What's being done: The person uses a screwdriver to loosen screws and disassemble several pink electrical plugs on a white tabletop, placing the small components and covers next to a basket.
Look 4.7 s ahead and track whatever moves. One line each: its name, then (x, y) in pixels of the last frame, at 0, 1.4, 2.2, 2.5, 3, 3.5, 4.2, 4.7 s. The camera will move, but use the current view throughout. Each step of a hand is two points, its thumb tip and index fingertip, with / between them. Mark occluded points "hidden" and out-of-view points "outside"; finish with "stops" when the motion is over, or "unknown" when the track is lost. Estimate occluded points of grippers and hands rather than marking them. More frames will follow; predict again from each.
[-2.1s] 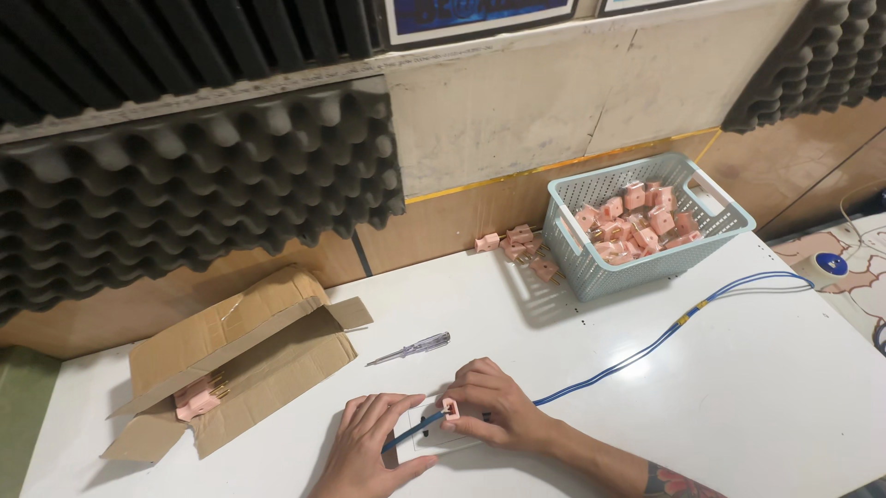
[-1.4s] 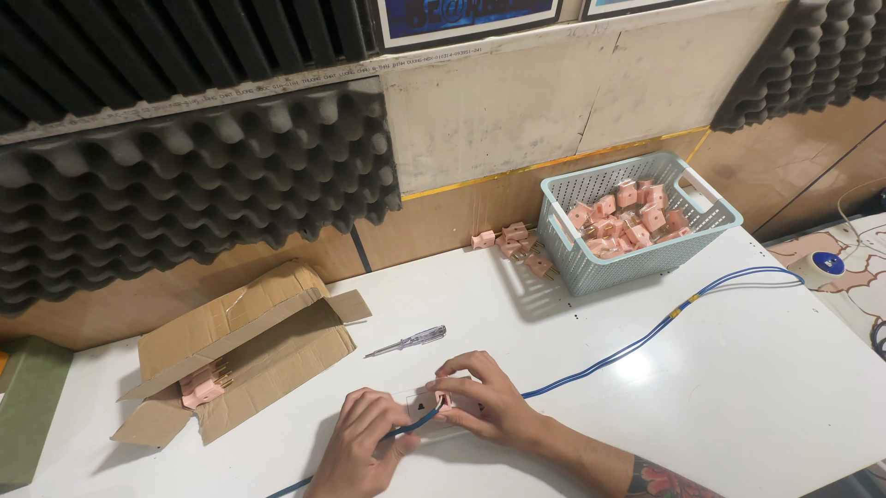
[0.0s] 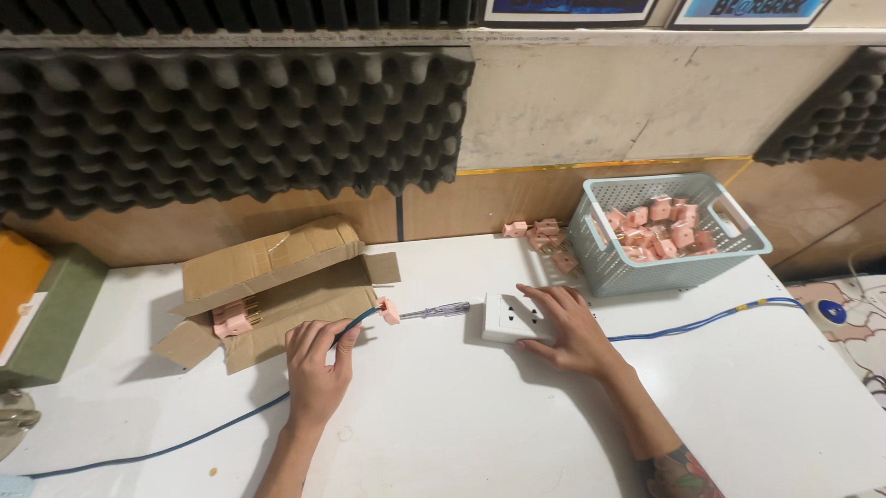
pink plug with blue cable: (389, 311) (450, 354) (442, 363) (444, 363) (446, 363) (442, 351) (442, 369) (448, 370)
white socket box: (515, 318) (549, 297) stops
clear-handled screwdriver: (439, 311) (439, 311) (450, 301) (491, 290) (489, 335) (484, 353) (459, 357) (460, 352)
left hand: (352, 330)/(353, 327) (442, 372)/(437, 333) (450, 369)/(444, 352) (453, 371)/(440, 355) (451, 372)/(436, 357) (449, 360)/(436, 345) (455, 374)/(435, 368) (461, 382)/(450, 364)
right hand: (518, 342)/(519, 286) (460, 358)/(459, 356) (461, 312)/(465, 297) (498, 282)/(503, 275) (508, 338)/(499, 324) (498, 359)/(499, 350) (464, 373)/(465, 347) (468, 353)/(458, 335)

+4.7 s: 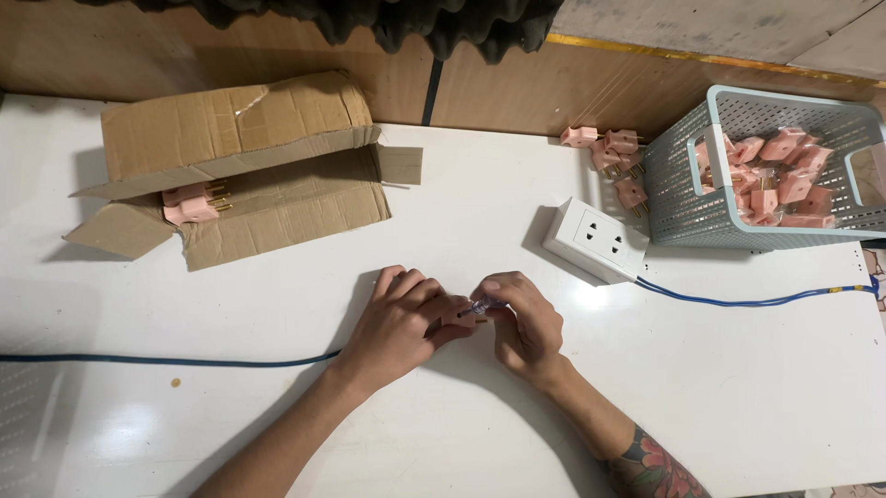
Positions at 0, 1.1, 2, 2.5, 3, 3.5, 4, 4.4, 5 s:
pink plug with blue cable: (460, 314) (464, 320) (463, 322) (466, 320) (456, 291) (457, 321) (444, 300) (409, 256) (412, 257)
clear-handled screwdriver: (483, 306) (506, 324) (503, 323) (507, 319) (562, 266) (549, 255) (495, 269) (491, 307) (486, 302)
left hand: (474, 331)/(463, 307) (477, 338)/(467, 312) (476, 339)/(466, 315) (474, 333)/(469, 310) (456, 311)/(457, 286) (453, 329)/(452, 309) (426, 304)/(425, 307) (404, 266)/(394, 266) (409, 267)/(401, 256)
right hand: (492, 307)/(486, 287) (498, 328)/(493, 304) (500, 325)/(498, 294) (501, 323)/(495, 292) (578, 271)/(592, 236) (563, 250)/(572, 218) (509, 279)/(506, 260) (507, 307)/(503, 292) (504, 301)/(500, 286)

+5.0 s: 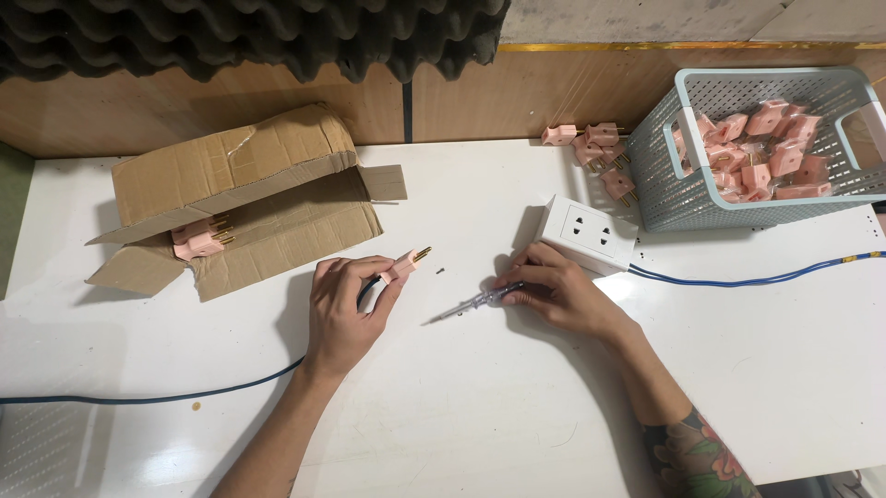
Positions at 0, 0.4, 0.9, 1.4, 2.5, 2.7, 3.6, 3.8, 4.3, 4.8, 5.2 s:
pink plug with blue cable: (403, 266) (403, 266) (398, 263) (398, 262) (396, 263) (404, 263) (449, 316) (447, 312) (450, 318) stops
clear-handled screwdriver: (478, 302) (470, 288) (458, 285) (455, 289) (465, 276) (491, 249) (511, 261) (514, 260) (524, 269) (481, 319) (480, 313)
left hand: (402, 275)/(392, 265) (402, 275)/(391, 258) (399, 270)/(393, 243) (399, 271)/(395, 241) (398, 273)/(385, 238) (409, 281)/(392, 246) (453, 321)/(448, 315) (451, 319)/(445, 309) (444, 326)/(454, 305) (443, 324)/(461, 296) (443, 328)/(445, 309)
right hand: (499, 300)/(494, 285) (492, 293)/(487, 279) (484, 290)/(478, 277) (480, 292)/(475, 281) (486, 282)/(482, 266) (505, 265)/(508, 242) (528, 247)/(520, 230) (535, 246)/(527, 225) (540, 262)/(531, 237) (453, 339)/(459, 309) (458, 335)/(457, 301)

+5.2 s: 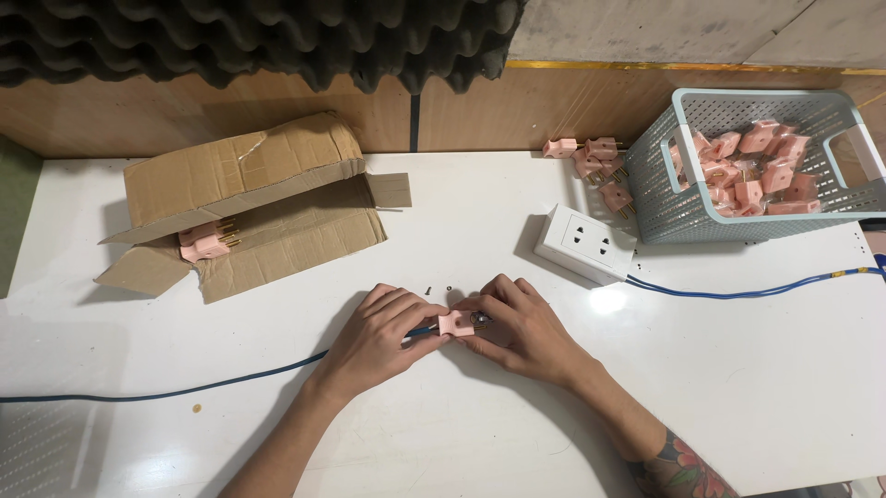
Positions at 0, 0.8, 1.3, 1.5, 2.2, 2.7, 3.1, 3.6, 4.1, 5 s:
clear-handled screwdriver: (482, 320) (494, 329) (530, 285) (541, 276) (505, 306) (499, 316) (493, 322) (490, 324) stops
pink plug cover: (455, 322) (462, 317) (493, 277) stops
left hand: (446, 333)/(447, 315) (442, 328)/(435, 322) (446, 332)/(440, 320) (455, 342)/(448, 312) (471, 341)/(467, 323) (466, 342)/(463, 325) (472, 344)/(459, 328) (473, 343)/(453, 338) (474, 342)/(456, 334) (470, 344)/(464, 326)
right hand: (460, 341)/(460, 308) (457, 324)/(456, 302) (510, 276)/(507, 260) (514, 270)/(525, 248) (513, 309)/(510, 289) (500, 324)/(499, 301) (494, 333)/(493, 309) (480, 334)/(468, 324) (494, 329)/(477, 317) (492, 334)/(479, 317)

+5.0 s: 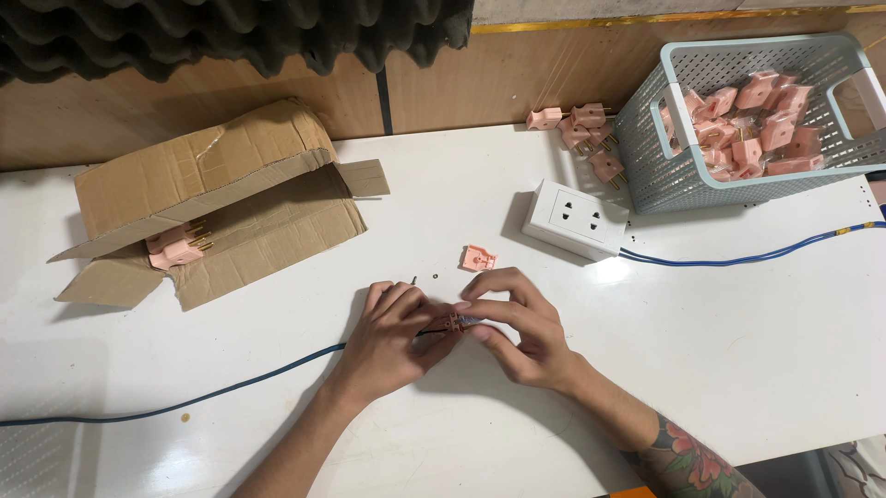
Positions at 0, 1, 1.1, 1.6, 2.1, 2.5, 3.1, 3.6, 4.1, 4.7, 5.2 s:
clear-handled screwdriver: (468, 320) (473, 314) (473, 314) (483, 297) (534, 255) (534, 245) (520, 253) (501, 292) (495, 299) (494, 301) (486, 306)
small pink cable clamp: hidden hidden hidden hidden (438, 322) (435, 292) (393, 261) stops
left hand: (457, 333)/(450, 315) (459, 333)/(456, 315) (459, 334)/(455, 316) (459, 332)/(452, 314) (458, 328)/(457, 308) (440, 308)/(433, 279) (442, 316)/(437, 282) (460, 331)/(445, 314) stops
right hand: (474, 325)/(459, 309) (484, 319)/(468, 293) (478, 319)/(467, 292) (492, 303)/(501, 253) (539, 250)/(567, 211) (549, 234)/(571, 204) (531, 242)/(549, 216) (505, 293)/(528, 275) (493, 303)/(515, 287) (488, 304)/(510, 290) (473, 308)/(496, 294)

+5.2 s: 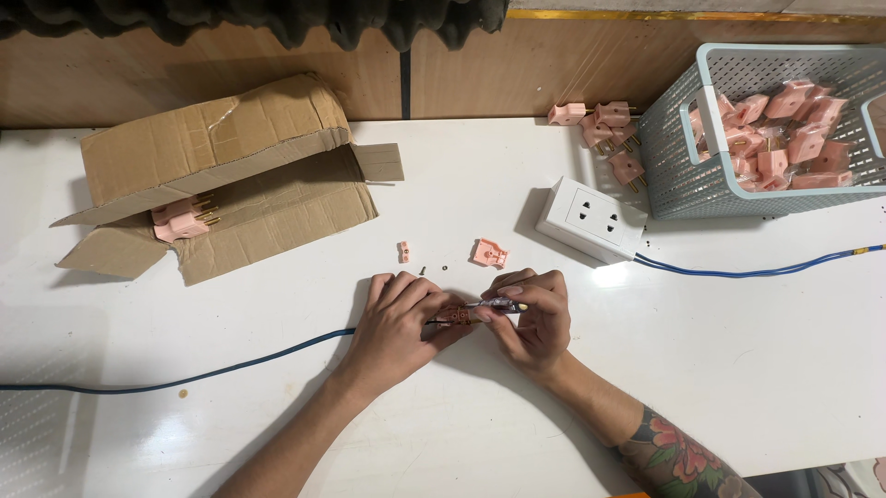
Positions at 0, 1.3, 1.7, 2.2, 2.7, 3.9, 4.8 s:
clear-handled screwdriver: (498, 304) (481, 299) (481, 297) (479, 297) (484, 295) (496, 309) (490, 315)
left hand: (467, 327)/(455, 305) (472, 332)/(448, 308) (471, 332)/(450, 308) (471, 335)/(447, 309) stops
right hand: (484, 306)/(509, 293) (501, 305)/(500, 284) (500, 299)/(503, 276) (496, 297)/(501, 270) (498, 298)/(505, 262) (493, 317)/(518, 293) (488, 321)/(506, 301)

